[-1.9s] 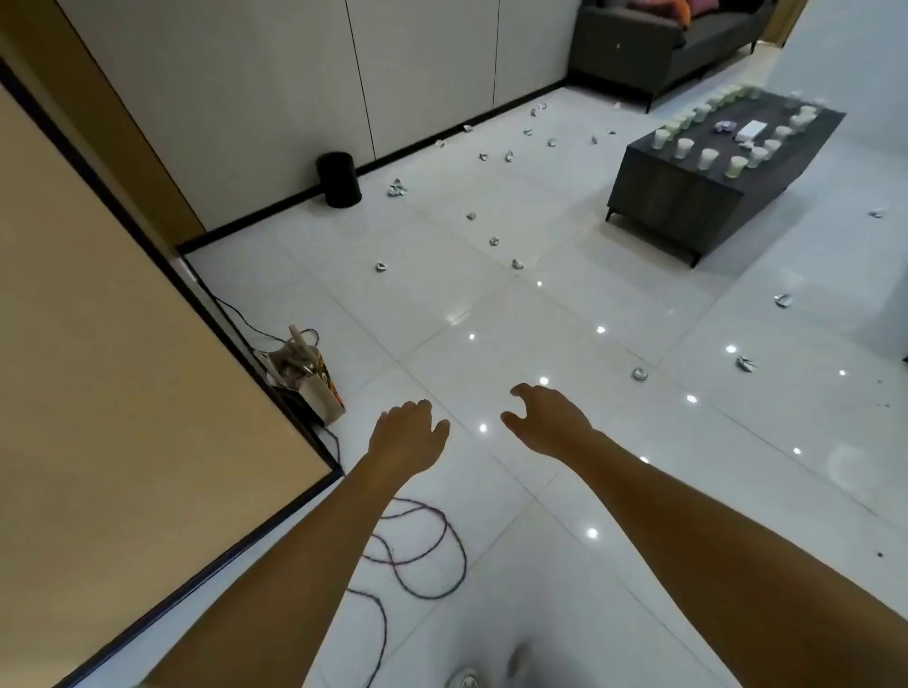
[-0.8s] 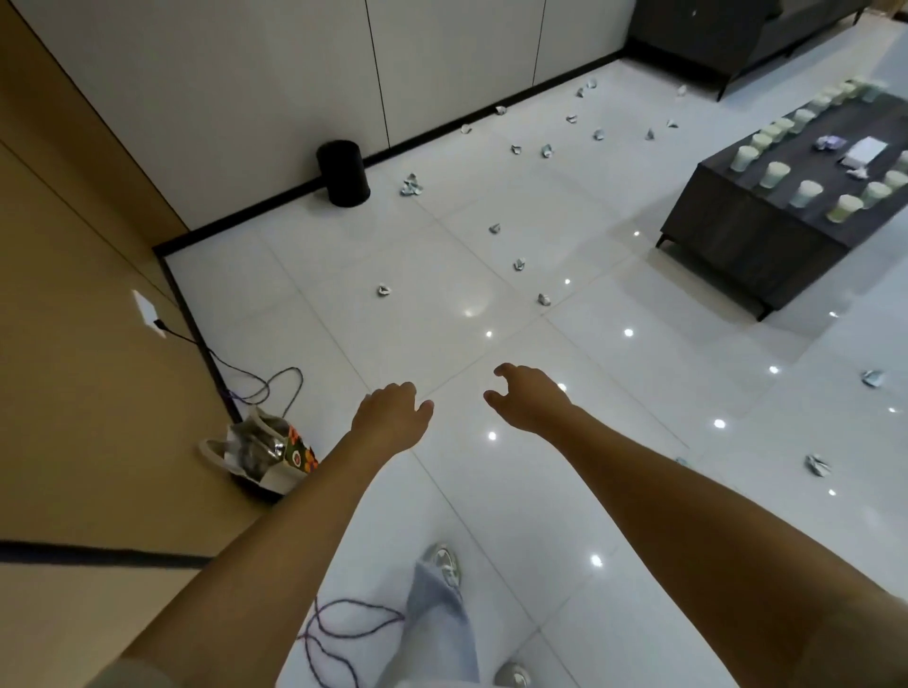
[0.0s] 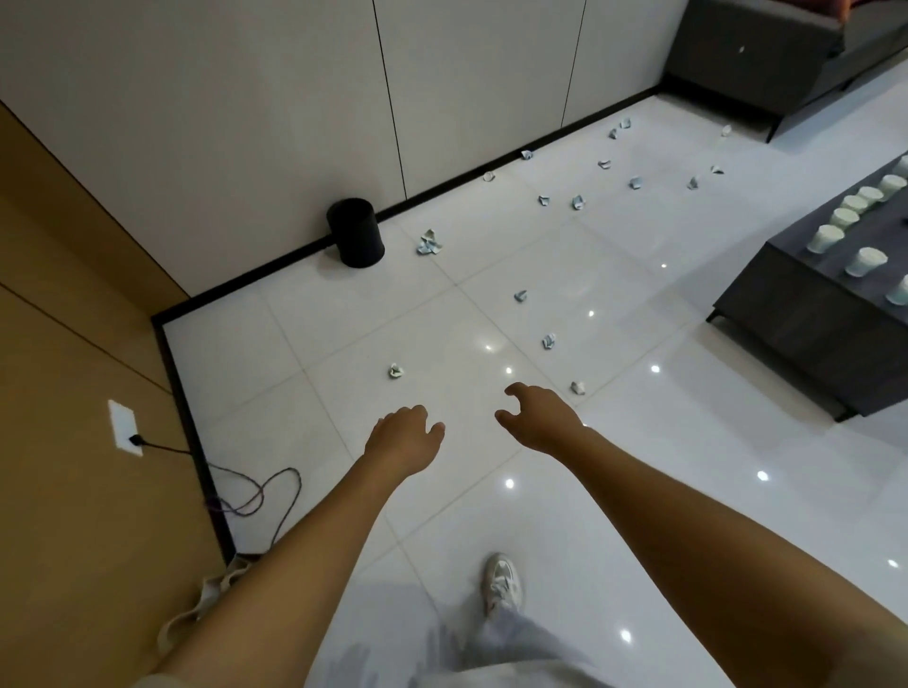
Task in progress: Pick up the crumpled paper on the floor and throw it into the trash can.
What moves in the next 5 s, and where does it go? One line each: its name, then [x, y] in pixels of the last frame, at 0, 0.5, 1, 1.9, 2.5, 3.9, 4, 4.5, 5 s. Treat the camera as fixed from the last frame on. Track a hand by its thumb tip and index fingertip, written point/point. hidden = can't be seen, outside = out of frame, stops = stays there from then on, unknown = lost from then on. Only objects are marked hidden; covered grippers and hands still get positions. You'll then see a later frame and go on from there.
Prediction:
left hand: [438, 418]/[420, 417] [423, 306]/[409, 313] [401, 216]/[392, 226] [422, 131]/[413, 142] [409, 114]/[403, 124] [415, 239]/[412, 241] [415, 239]/[412, 241] [420, 241]/[419, 240] [425, 242]/[418, 226]
right hand: [499, 408]/[509, 384] [473, 295]/[482, 282] [437, 214]/[446, 209] [452, 125]/[459, 127] [431, 106]/[438, 109] [435, 237]/[428, 231] [434, 242]/[426, 234] [437, 248]/[427, 242] [425, 235]/[420, 228]

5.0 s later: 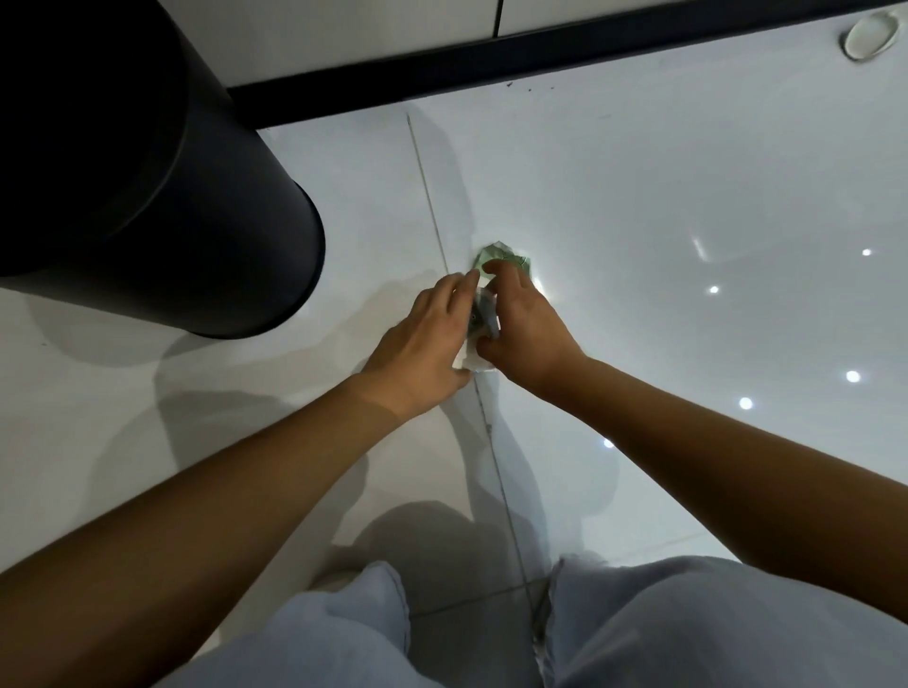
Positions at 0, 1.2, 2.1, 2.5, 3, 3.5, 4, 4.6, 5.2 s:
crumpled blue and white paper: [481, 326] [363, 368] outside hidden hidden hidden hidden hidden hidden
crumpled blue and white paper: hidden [460, 358] outside hidden hidden hidden hidden hidden hidden
left hand: [475, 366]/[476, 265] [368, 385]/[352, 324] outside unknown
right hand: [488, 332]/[483, 274] [464, 360]/[444, 324] outside unknown

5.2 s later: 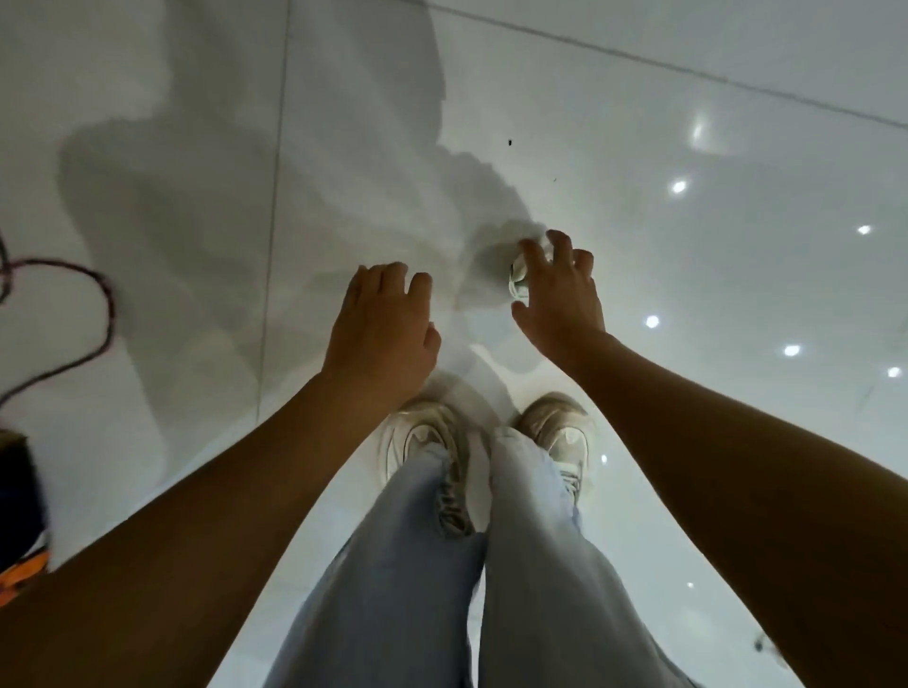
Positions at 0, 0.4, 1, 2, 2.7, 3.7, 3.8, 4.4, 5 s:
crumpled white and green paper: [521, 277] [519, 286] hidden hidden hidden outside outside hidden hidden
left hand: [431, 317]/[422, 271] [481, 306]/[481, 254] outside unknown
right hand: [526, 303]/[526, 247] [517, 298]/[522, 251] outside unknown

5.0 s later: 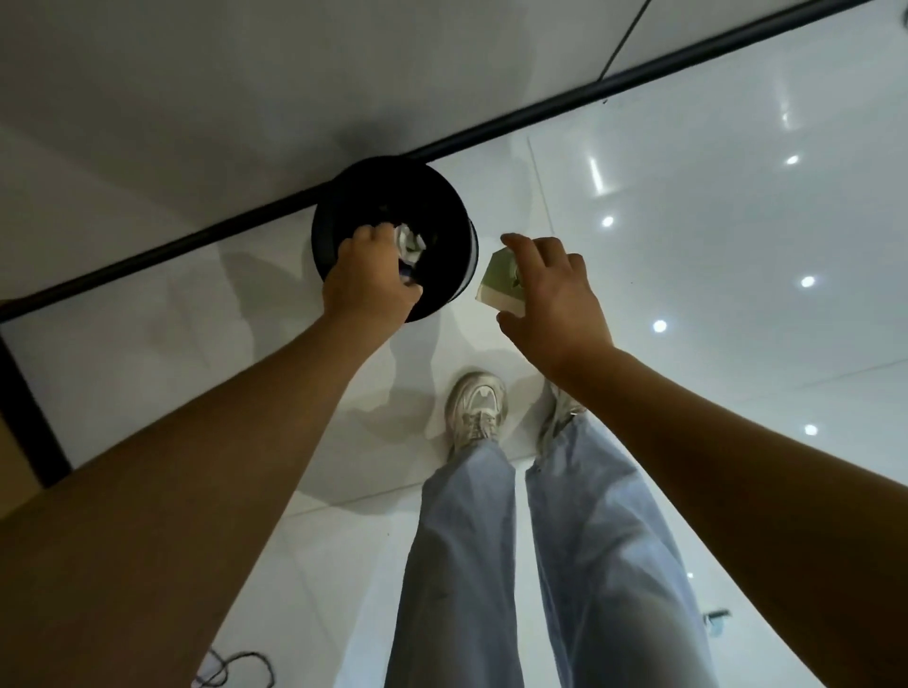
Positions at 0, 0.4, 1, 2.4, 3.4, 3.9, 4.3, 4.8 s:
flattened green and white paper: [502, 281] [390, 247] hidden hidden hidden hidden hidden hidden
crumpled blue paper: [729, 513] [729, 513] [729, 513] [729, 513] [749, 514] [788, 540] [766, 530] [751, 528]
left hand: [416, 282]/[385, 224] [367, 315]/[345, 258] [566, 385]/[610, 322] outside [766, 502]/[785, 505] [782, 535]/[805, 542] [768, 523]/[790, 527] [752, 524]/[772, 532]
right hand: [508, 310]/[508, 233] [400, 286]/[391, 190] [609, 409]/[657, 338] outside [743, 516]/[772, 514] [780, 547]/[809, 543] [759, 556]/[789, 557] [746, 581]/[773, 580]

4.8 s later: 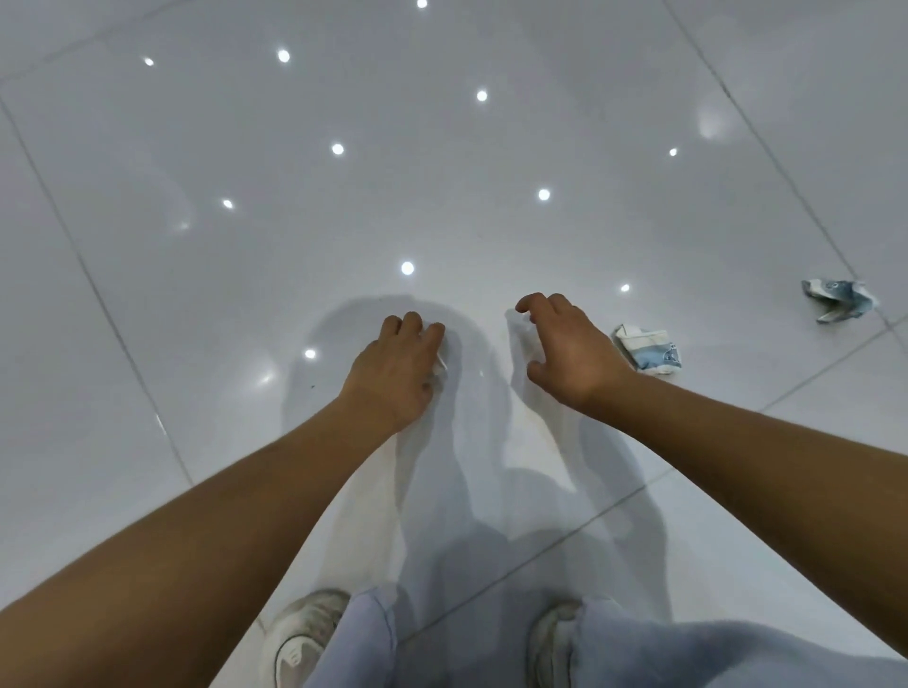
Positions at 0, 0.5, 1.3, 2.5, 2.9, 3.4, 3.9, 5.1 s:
crumpled blue paper: [438, 365] [473, 322] [187, 608] hidden hidden hidden hidden hidden
crumpled white paper with blue band: [648, 350] [631, 335] [549, 429] hidden hidden hidden hidden hidden
left hand: [425, 373]/[435, 328] [449, 331]/[466, 291] outside/[150, 492] unknown
right hand: [536, 359]/[520, 308] [635, 364]/[629, 314] [611, 483]/[532, 371] unknown

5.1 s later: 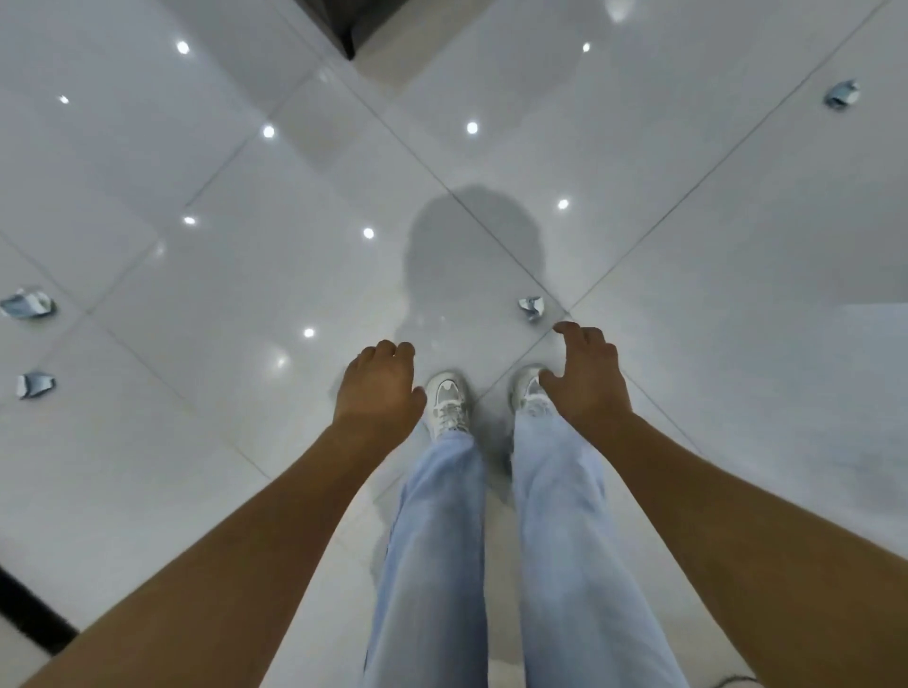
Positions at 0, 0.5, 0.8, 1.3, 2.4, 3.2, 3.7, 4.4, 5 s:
twisted blue and white paper: [532, 308] [532, 308] [527, 305] [511, 308] [639, 232] outside outside [847, 24] [832, 38]
crumpled light blue paper: [841, 95] [841, 95] [841, 95] [841, 95] [841, 95] [841, 95] [841, 95] [838, 93] [835, 73]
left hand: [418, 381]/[406, 351] [463, 330]/[456, 309] [469, 333]/[464, 317] [496, 321]/[505, 280] [633, 216]/[642, 204] outside outside [853, 17]/[851, 18] [836, 31]/[831, 31]
right hand: [546, 369]/[559, 325] [533, 326]/[538, 299] [532, 321]/[529, 295] [506, 325]/[513, 286] [666, 263]/[694, 194] outside outside [870, 83]/[869, 63] [863, 53]/[867, 30]

